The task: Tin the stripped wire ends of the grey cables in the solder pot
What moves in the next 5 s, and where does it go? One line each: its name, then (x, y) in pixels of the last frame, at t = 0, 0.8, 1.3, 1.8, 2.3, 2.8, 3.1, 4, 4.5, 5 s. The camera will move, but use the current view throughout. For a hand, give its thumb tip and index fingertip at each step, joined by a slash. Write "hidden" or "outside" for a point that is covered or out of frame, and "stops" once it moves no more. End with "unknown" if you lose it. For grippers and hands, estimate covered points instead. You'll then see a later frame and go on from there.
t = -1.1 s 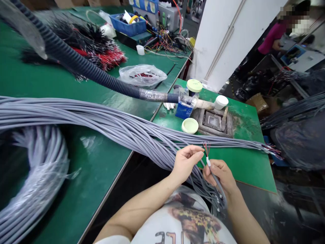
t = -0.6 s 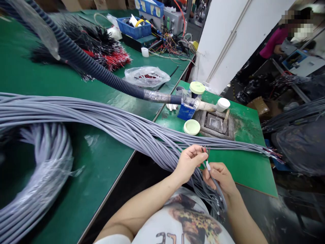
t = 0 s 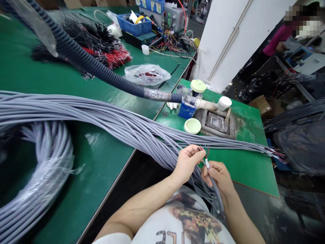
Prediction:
grey cable with stripped wire ends: (217, 192) (220, 189) (228, 186) (244, 164) (241, 173) (244, 167) (245, 155) stops
left hand: (205, 151)/(202, 155) (206, 151)/(204, 154) (212, 152)/(209, 155) (207, 153)/(209, 144) (213, 143)/(209, 136) (216, 151)/(216, 144) (209, 152)/(211, 148) stops
right hand: (208, 169)/(204, 176) (207, 154)/(207, 157) (213, 148)/(214, 151) (221, 127)/(226, 129) (217, 135)/(219, 139) (221, 128)/(223, 130) (222, 124)/(225, 127) (221, 125)/(224, 127) stops

